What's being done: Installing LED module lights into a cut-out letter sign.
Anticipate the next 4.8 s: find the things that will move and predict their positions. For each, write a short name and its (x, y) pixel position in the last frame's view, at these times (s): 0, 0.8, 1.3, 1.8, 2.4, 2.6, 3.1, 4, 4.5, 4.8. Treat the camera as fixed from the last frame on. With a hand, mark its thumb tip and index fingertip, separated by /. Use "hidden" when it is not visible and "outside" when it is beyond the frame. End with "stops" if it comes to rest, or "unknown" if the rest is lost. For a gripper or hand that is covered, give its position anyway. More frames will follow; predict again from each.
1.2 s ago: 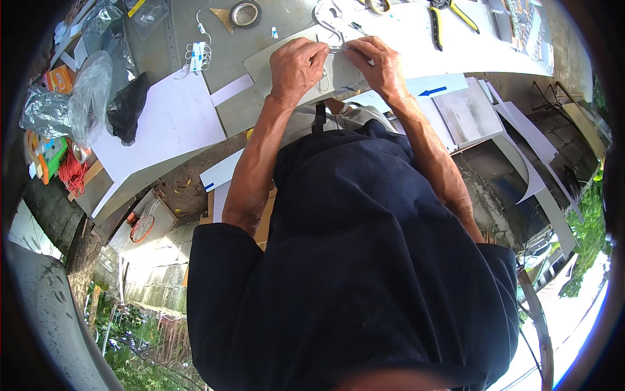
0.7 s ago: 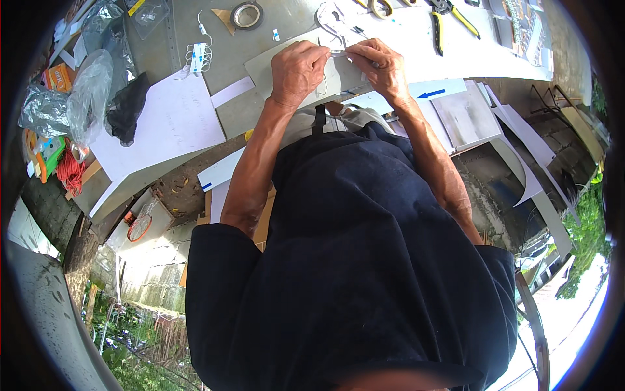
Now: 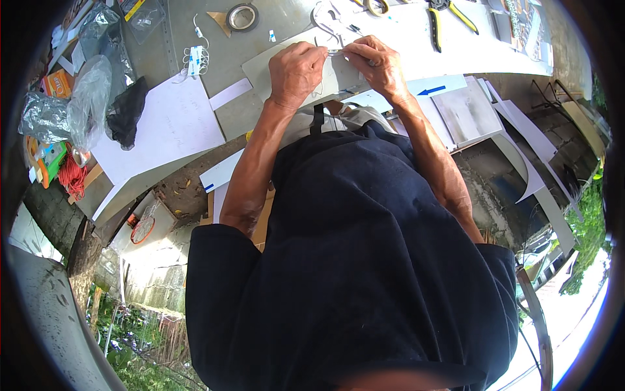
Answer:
LED module with white wires: (334, 52) (334, 50) (334, 49) (335, 49) (334, 49) (331, 50) (334, 49) (327, 75) (316, 77) (331, 57)
right hand: (349, 57)/(345, 49) (348, 55)/(345, 48) (349, 55)/(345, 47) (348, 55)/(345, 47) (346, 55)/(343, 47) (342, 61)/(335, 48) (343, 65)/(333, 49) (340, 74)/(339, 78) (329, 78)/(323, 67) (333, 63)/(332, 61)

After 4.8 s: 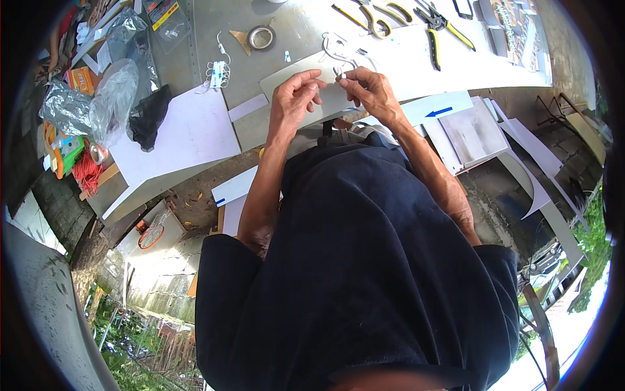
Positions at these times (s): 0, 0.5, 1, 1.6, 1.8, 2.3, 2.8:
white cut-out letter S: (338, 53) (338, 53) (334, 50) (331, 41) (340, 30) (352, 26) (350, 27)
LED module with white wires: (340, 77) (341, 72) (333, 64) (335, 45) (345, 36) (353, 38) (354, 39)
scissors with beige handles: (371, 14) (371, 14) (376, 2) (399, 19) (394, 57) (367, 28) (369, 38)
left hand: (317, 80)/(323, 74) (337, 79)/(336, 72) (328, 67)/(325, 59) (335, 43)/(330, 37) (339, 36)/(335, 29) (353, 42)/(348, 35) (353, 41)/(349, 34)
right hand: (342, 82)/(341, 81) (346, 73)/(347, 80) (383, 27)/(387, 11) (399, 70)/(395, 66) (398, 105)/(399, 107) (376, 85)/(375, 91) (373, 87)/(375, 91)

